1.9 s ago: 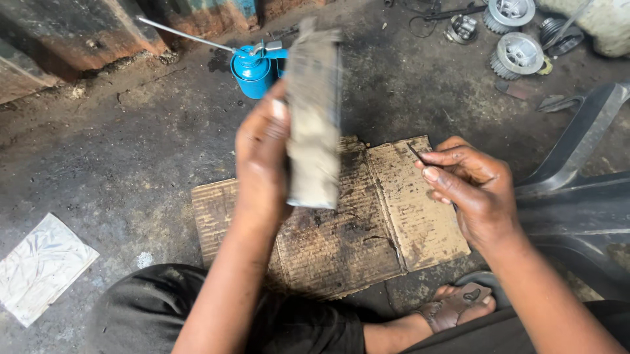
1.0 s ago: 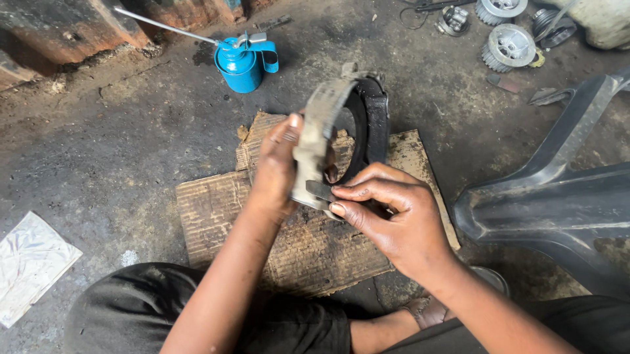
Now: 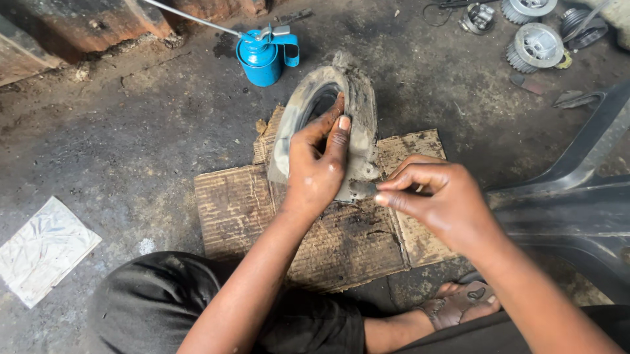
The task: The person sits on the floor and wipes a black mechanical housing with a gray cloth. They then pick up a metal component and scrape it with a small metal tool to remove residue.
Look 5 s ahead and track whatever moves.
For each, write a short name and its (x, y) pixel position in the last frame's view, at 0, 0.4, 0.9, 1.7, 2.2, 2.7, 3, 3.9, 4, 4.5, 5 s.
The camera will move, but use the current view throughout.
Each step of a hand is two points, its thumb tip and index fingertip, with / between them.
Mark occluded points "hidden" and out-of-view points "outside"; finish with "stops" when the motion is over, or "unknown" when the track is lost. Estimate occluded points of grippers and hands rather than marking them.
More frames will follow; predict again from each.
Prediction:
dirty beige housing cover with black ring seal: (333, 128) (340, 125) (336, 131) (351, 130) (345, 130) (349, 131) (361, 143) (370, 119) (357, 117) (331, 101) (285, 113)
flat metal scraper strip: (368, 189) (372, 178) (407, 146) (394, 175) (393, 168) (381, 173) (463, 114) (366, 229) (361, 225) (405, 192) (456, 179)
left hand: (346, 120)/(344, 99) (338, 119)/(334, 98) (318, 106)/(335, 104) (341, 110)/(358, 122) (333, 107)/(351, 108) (341, 115)/(347, 102) (369, 131)/(371, 116) (361, 120)/(370, 108) (342, 111)/(353, 101) (365, 136)/(358, 97) (346, 182)/(356, 155)
right hand: (379, 203)/(383, 196) (376, 193)/(383, 182) (400, 170)/(413, 162) (387, 185)/(385, 175) (398, 184)/(407, 171) (385, 186)/(394, 178) (452, 136)/(469, 123) (389, 220)/(380, 219) (385, 224)/(380, 222) (416, 187)/(422, 185) (468, 175)/(474, 168)

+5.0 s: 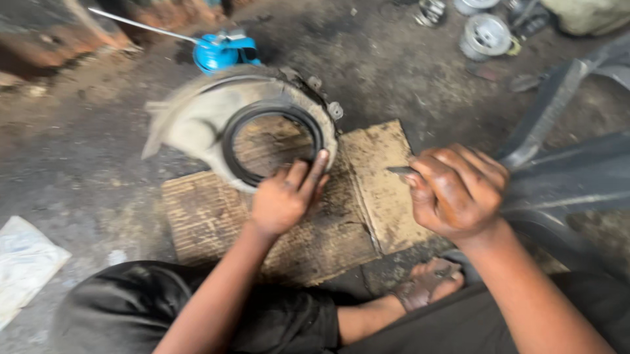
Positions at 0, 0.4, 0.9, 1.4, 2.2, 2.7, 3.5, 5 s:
dirty beige housing cover with black ring seal: (246, 123) (230, 135) (228, 147) (261, 150) (277, 154) (272, 153) (259, 151) (301, 155)
flat metal scraper strip: (404, 171) (408, 163) (409, 160) (360, 154) (321, 173) (322, 123) (305, 113) (381, 190)
left hand: (315, 184)/(320, 157) (302, 171)/(299, 147) (298, 188)/(301, 160) (309, 201)/(308, 204) (309, 207)/(304, 204) (306, 206)/(304, 210) (305, 204)/(304, 208) (317, 213)/(311, 184)
right hand: (413, 166)/(419, 159) (416, 162)/(423, 156) (413, 160)/(421, 156) (367, 160)/(362, 153) (344, 175)/(341, 180) (333, 127)/(336, 124) (314, 120)/(314, 116) (330, 177)/(335, 177)

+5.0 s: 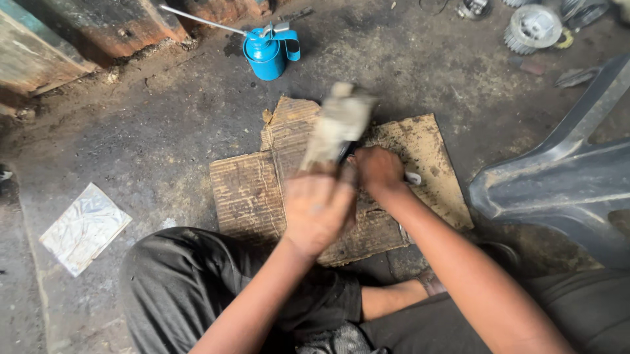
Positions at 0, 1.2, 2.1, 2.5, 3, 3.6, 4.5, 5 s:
dirty beige housing cover with black ring seal: (335, 133) (312, 111) (339, 116) (330, 118) (324, 103) (345, 116) (323, 108) (307, 95)
flat metal scraper strip: (408, 177) (402, 177) (369, 155) (357, 147) (361, 156) (456, 150) (466, 145) (468, 144)
left hand: (345, 189)/(342, 160) (288, 120)/(300, 128) (323, 137)/(326, 157) (315, 133)/(321, 156) (308, 119)/(316, 143) (327, 149)/(316, 149) (309, 127)/(305, 149) (303, 119)/(298, 143)
right hand: (358, 161)/(363, 162) (345, 157)/(357, 170) (341, 171)/(348, 174) (348, 152)/(351, 154) (363, 161)/(363, 167) (458, 152)/(465, 176) (468, 144)/(468, 168) (471, 144)/(470, 169)

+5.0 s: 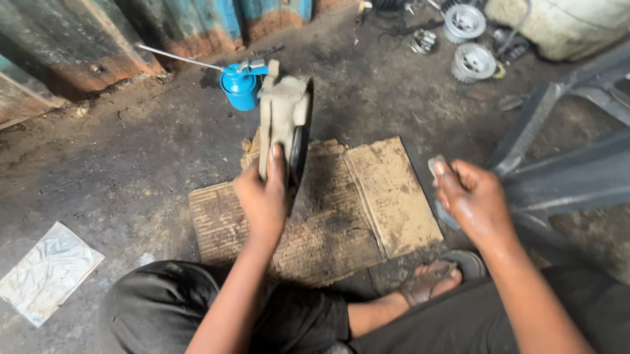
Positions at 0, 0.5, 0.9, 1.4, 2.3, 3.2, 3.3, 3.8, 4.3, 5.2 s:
dirty beige housing cover with black ring seal: (283, 128) (268, 116) (259, 130) (246, 109) (275, 125) (328, 133) (328, 135) (327, 140) (326, 144) (336, 152)
flat metal scraper strip: (437, 165) (454, 159) (451, 161) (454, 162) (414, 183) (376, 198) (382, 189) (396, 171) (404, 157) (368, 212)
left hand: (280, 151)/(277, 173) (266, 163)/(274, 178) (268, 163)/(274, 178) (194, 138)/(241, 144) (210, 145)/(259, 150) (283, 155)/(322, 176) (282, 157)/(323, 179) (283, 158)/(320, 177) (277, 152)/(315, 164) (293, 162)/(320, 171)
right hand: (440, 165)/(441, 188) (452, 159)/(451, 182) (450, 162)/(449, 182) (451, 164)/(450, 184) (418, 180)/(412, 190) (359, 199)/(374, 200) (367, 192)/(383, 193) (376, 170)/(392, 172) (390, 164)/(403, 152) (349, 210)/(358, 217)

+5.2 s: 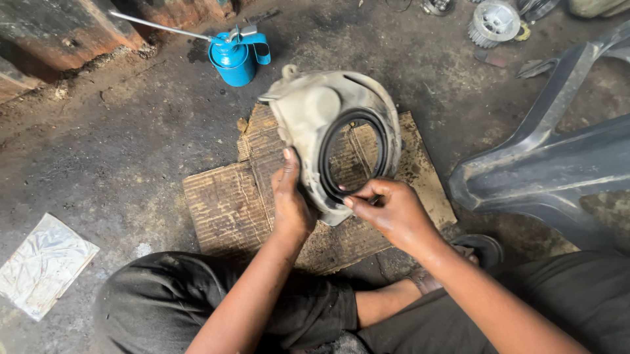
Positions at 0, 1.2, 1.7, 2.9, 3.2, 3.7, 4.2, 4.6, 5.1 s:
dirty beige housing cover with black ring seal: (333, 138) (344, 141) (344, 137) (344, 140) (341, 141) (343, 150) (346, 150) (348, 149) (354, 153)
flat metal scraper strip: (366, 201) (399, 164) (335, 153) (352, 169) (347, 172) (364, 130) (357, 149) (388, 110) (389, 134)
left hand: (286, 149)/(316, 158) (296, 148)/(343, 157) (308, 147)/(339, 157) (315, 139)/(330, 144) (321, 141)/(330, 149) (328, 147)/(331, 156) (331, 147)/(336, 157) (336, 154)/(338, 160) (342, 156)/(344, 163)
right hand: (347, 199)/(356, 206) (395, 173)/(394, 152) (352, 158)/(351, 156) (352, 159)/(364, 170) (353, 158)/(364, 171) (362, 133)/(371, 139) (369, 141)/(374, 147) (385, 119)/(388, 143) (390, 129)/(390, 125)

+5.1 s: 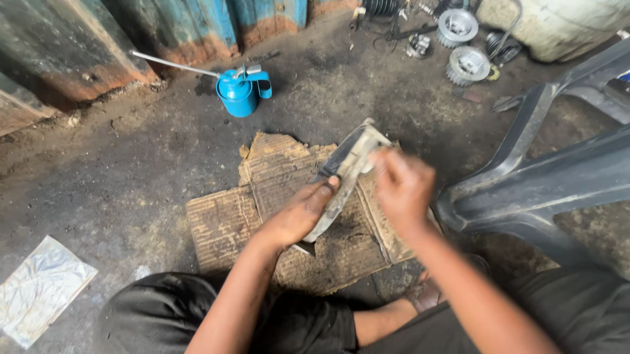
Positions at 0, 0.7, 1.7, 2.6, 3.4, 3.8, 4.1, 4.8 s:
dirty beige housing cover with black ring seal: (345, 177) (350, 174) (352, 174) (348, 173) (303, 163) (280, 150) (231, 119) (251, 135)
flat metal scraper strip: (374, 159) (387, 142) (379, 166) (389, 136) (477, 112) (451, 119) (476, 111) (508, 112)
left hand: (333, 179)/(336, 186) (353, 188)/(355, 186) (348, 180)/(352, 187) (343, 180)/(347, 185) (264, 157)/(291, 179) (264, 159)/(282, 191) (241, 202)/(262, 222) (251, 193)/(267, 202)
right hand: (375, 154)/(375, 151) (393, 141)/(392, 153) (389, 167)/(392, 176) (389, 145)/(383, 153) (486, 107)/(474, 131) (464, 114)/(459, 130) (483, 108)/(475, 127) (524, 102)/(507, 122)

